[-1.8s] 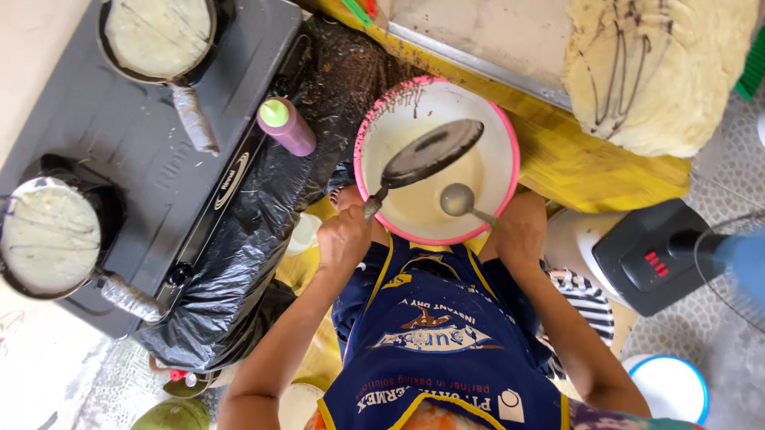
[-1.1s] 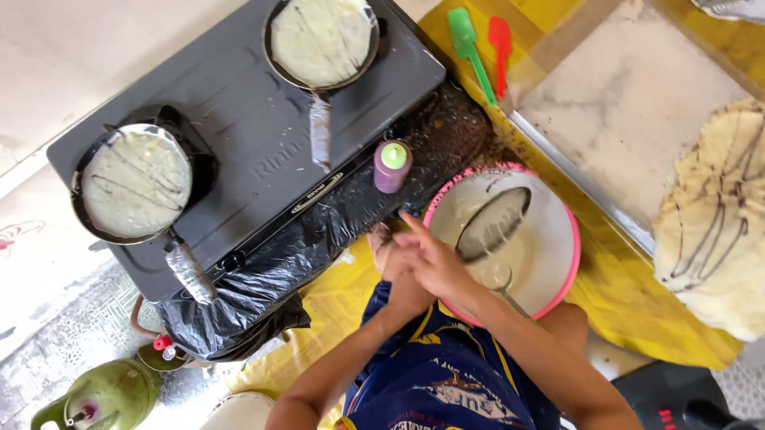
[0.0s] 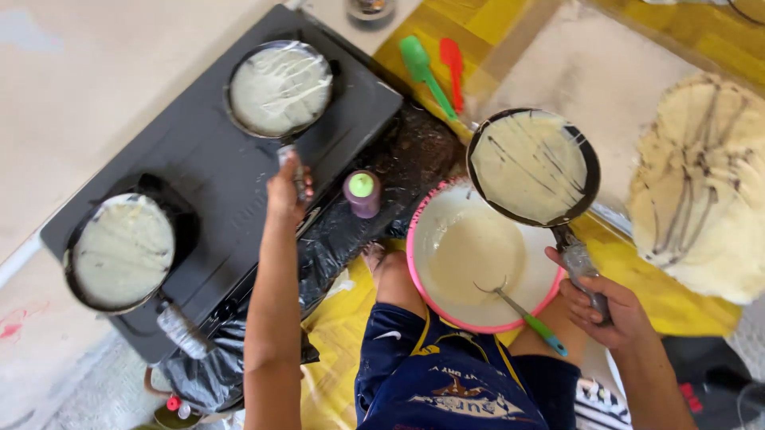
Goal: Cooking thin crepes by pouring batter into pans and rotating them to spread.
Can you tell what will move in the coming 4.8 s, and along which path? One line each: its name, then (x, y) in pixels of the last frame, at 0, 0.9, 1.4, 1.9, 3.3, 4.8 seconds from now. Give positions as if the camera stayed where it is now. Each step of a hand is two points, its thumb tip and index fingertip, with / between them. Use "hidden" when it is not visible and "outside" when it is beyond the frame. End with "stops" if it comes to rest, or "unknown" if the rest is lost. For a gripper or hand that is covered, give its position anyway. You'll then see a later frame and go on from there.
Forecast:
black frying pan with wrapped handle: (280, 90) (287, 91) (285, 117) stops
black frying pan with wrapped handle: (533, 167) (735, 121) (528, 91) (255, 236) (442, 237) (462, 244)
metal ladle with green handle: (521, 312) (521, 312) (521, 312) (521, 312) (521, 312) (550, 307)
purple squeeze bottle with green cap: (362, 195) (362, 195) (362, 195) (362, 195) (539, 260) (351, 196)
left hand: (292, 152)/(306, 168) (275, 167)/(282, 193) (463, 276)/(451, 245) (326, 346)/(318, 350) (415, 331)/(410, 346) (411, 308)/(388, 313)
right hand: (583, 280)/(548, 256) (741, 218)/outside (558, 209)/(533, 230) (362, 232)/(396, 180) (506, 267)/(539, 235) (598, 337)/(600, 327)

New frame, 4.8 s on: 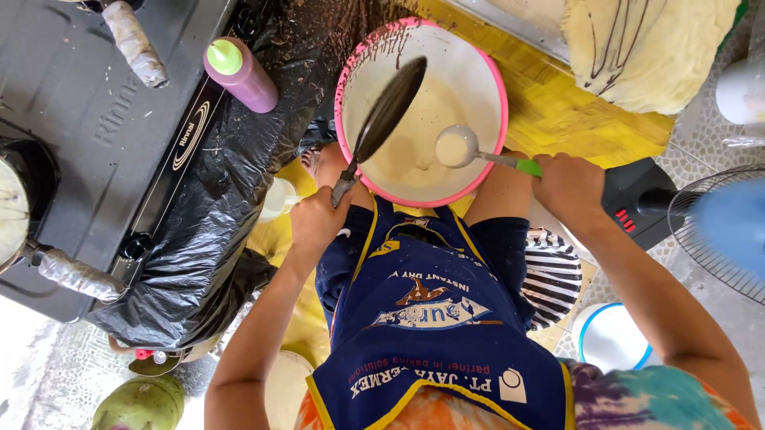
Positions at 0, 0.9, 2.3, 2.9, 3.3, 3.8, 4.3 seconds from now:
black frying pan with wrapped handle: (390, 110) (374, 89) (453, 115) (420, 99) (430, 112) (428, 108) (397, 117)
metal ladle with green handle: (490, 156) (468, 76) (515, 108) (534, 120) (465, 171) (457, 175) hidden
left hand: (350, 194)/(327, 206) (348, 172)/(357, 194) (406, 199)/(399, 215) (383, 188)/(371, 204) (369, 184)/(342, 190) (361, 177)/(357, 185) (325, 180)/(333, 186)
right hand: (538, 174)/(540, 165) (529, 132)/(525, 103) (556, 166)/(565, 144) (575, 183)/(584, 160) (493, 191)/(491, 192) (476, 191)/(481, 174) (222, 249)/(204, 230)

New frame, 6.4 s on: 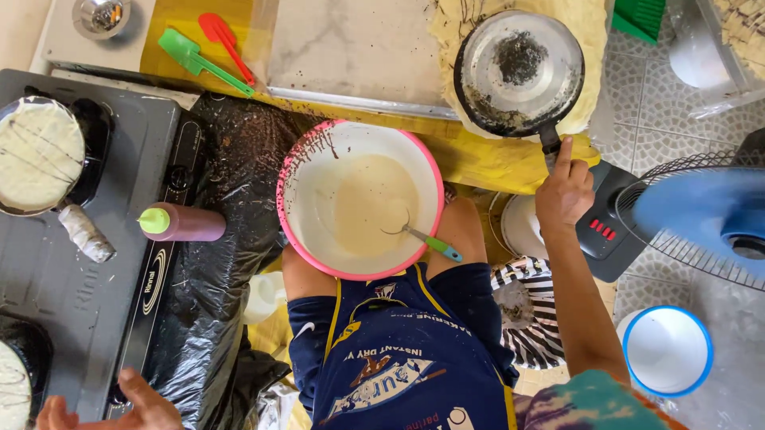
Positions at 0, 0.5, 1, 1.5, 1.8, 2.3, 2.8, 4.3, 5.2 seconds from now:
black frying pan with wrapped handle: (519, 74) (273, 142) (102, 369) (284, 237) (376, 214) (379, 210) (107, 314) (333, 192) (309, 166)
metal ladle with green handle: (428, 240) (428, 240) (428, 240) (428, 240) (428, 240) (428, 240) hidden (387, 219) (330, 208)
purple squeeze bottle with green cap: (183, 222) (183, 222) (182, 224) (322, 190) (394, 224) (448, 251) (213, 217) (186, 235) (186, 235)
left hand: (112, 374)/(70, 391) (366, 285)/(339, 239) (224, 400)/(226, 404) (317, 328)/(318, 345) (374, 302)/(370, 313) (376, 300)/(373, 310) (233, 374)/(230, 382) (315, 266)/(312, 282) (339, 260)/(346, 269)
right hand: (560, 172)/(570, 140) (386, 221)/(361, 252) (181, 260)/(189, 183) (298, 207)/(321, 154) (395, 247)/(398, 199) (413, 270)/(430, 225) (211, 248)/(213, 196) (462, 236)/(459, 210) (418, 231)/(403, 209)

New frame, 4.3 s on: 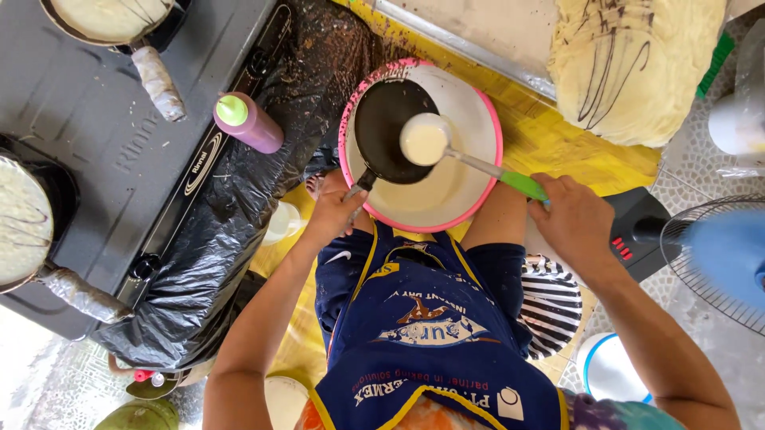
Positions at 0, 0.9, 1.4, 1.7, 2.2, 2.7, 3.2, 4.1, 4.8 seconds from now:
black frying pan with wrapped handle: (110, 12) (110, 12) (110, 12) (110, 12) (110, 12) (110, 12) (110, 12) outside (442, 2)
black frying pan with wrapped handle: (397, 130) (380, 97) (418, 148) (429, 148) (437, 143) (409, 136) (431, 151) (413, 119) outside
metal ladle with green handle: (476, 164) (449, 129) (460, 144) (475, 141) (490, 132) (468, 196) (460, 207) hidden (483, 209)
left hand: (367, 196)/(356, 211) (387, 198)/(390, 209) (393, 193)/(384, 213) (394, 211)/(383, 226) (396, 217)/(391, 233) (365, 219)/(342, 224) (360, 209)/(358, 212) (369, 203)/(374, 215) (157, 70)/(185, 87)
right hand: (534, 203)/(538, 178) (511, 182)/(510, 155) (499, 185)/(507, 167) (507, 184)/(516, 169) (523, 181)/(536, 164) (488, 218)/(500, 215) (476, 225)/(485, 219) (126, 45)/(129, 60) (495, 125)/(467, 126)

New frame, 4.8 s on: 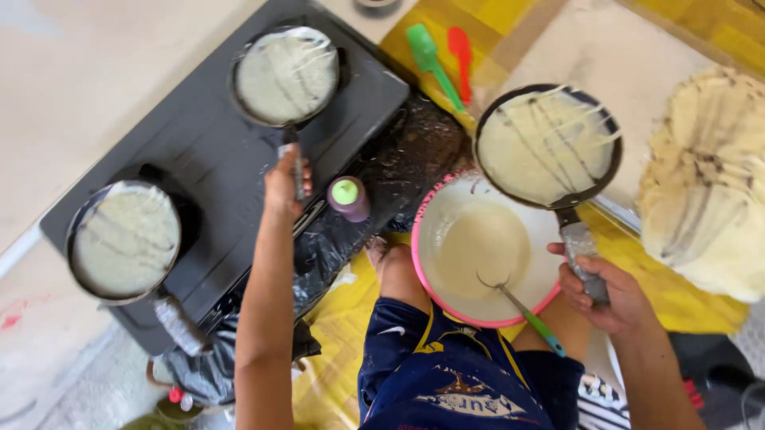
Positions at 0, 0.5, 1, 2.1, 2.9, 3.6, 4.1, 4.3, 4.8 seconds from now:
black frying pan with wrapped handle: (547, 146) outside (756, 120) (263, 249) (515, 270) (287, 205) (263, 193) (304, 182) (518, 196)
purple squeeze bottle with green cap: (349, 198) (349, 198) (349, 198) (352, 188) (566, 328) (422, 184) (362, 187) stops
red silicone spatula: (461, 59) (461, 59) (461, 59) (461, 59) (461, 59) (461, 59) (463, 49) (458, 48) (627, 195)
left hand: (291, 148)/(306, 163) (255, 144)/(280, 162) (321, 224)/(293, 224) (325, 349)/(318, 357) (474, 351)/(457, 349) (341, 318)/(327, 325) (338, 309)/(331, 313) (362, 294)/(355, 302) (469, 288)/(454, 297)
right hand: (581, 261)/(550, 252) (733, 240)/(760, 229) outside (342, 212)/(361, 177) (543, 327)/(562, 289) (405, 209)/(433, 168) (457, 87)/(459, 71) (466, 73)/(469, 54) (620, 234)/(623, 219)

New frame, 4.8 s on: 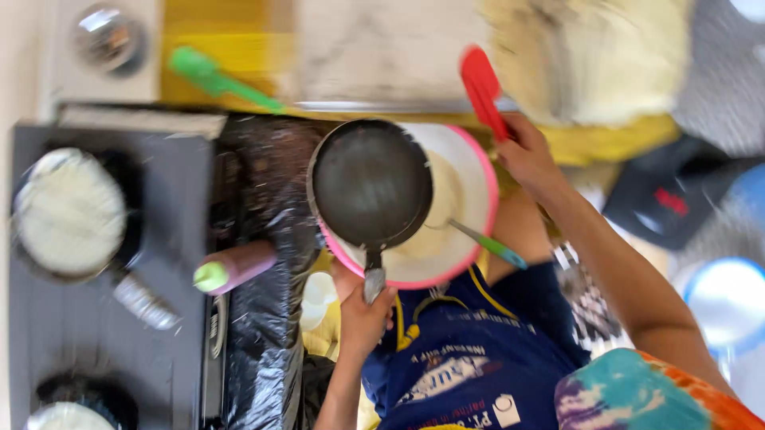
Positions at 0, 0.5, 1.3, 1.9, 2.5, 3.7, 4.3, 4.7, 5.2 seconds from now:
black frying pan with wrapped handle: (371, 184) (624, 289) (650, 302) (688, 315) (651, 279) (325, 269) (370, 247) (385, 243) (353, 238)
metal ladle with green handle: (480, 239) (480, 239) (480, 239) (480, 239) (480, 239) (450, 233) (495, 209) (475, 231) (441, 194)
red silicone spatula: (484, 91) (642, 323) (681, 312) (717, 336) (626, 325) hidden hidden hidden hidden
left hand: (392, 291)/(385, 307) (561, 342)/(536, 344) (577, 347)/(552, 349) (601, 350)/(580, 358) (576, 328)/(558, 341) (373, 368)/(369, 385) (375, 333)/(357, 346) (387, 310)/(384, 327) (367, 309)/(375, 321)
right hand: (495, 141)/(491, 121) (653, 346)/(650, 333) (665, 333)/(664, 326) (688, 352)/(687, 345) (638, 331)/(643, 326) (447, 254)/(448, 231) (534, 238)/(542, 230) (536, 287)/(524, 259) (516, 259)/(494, 242)

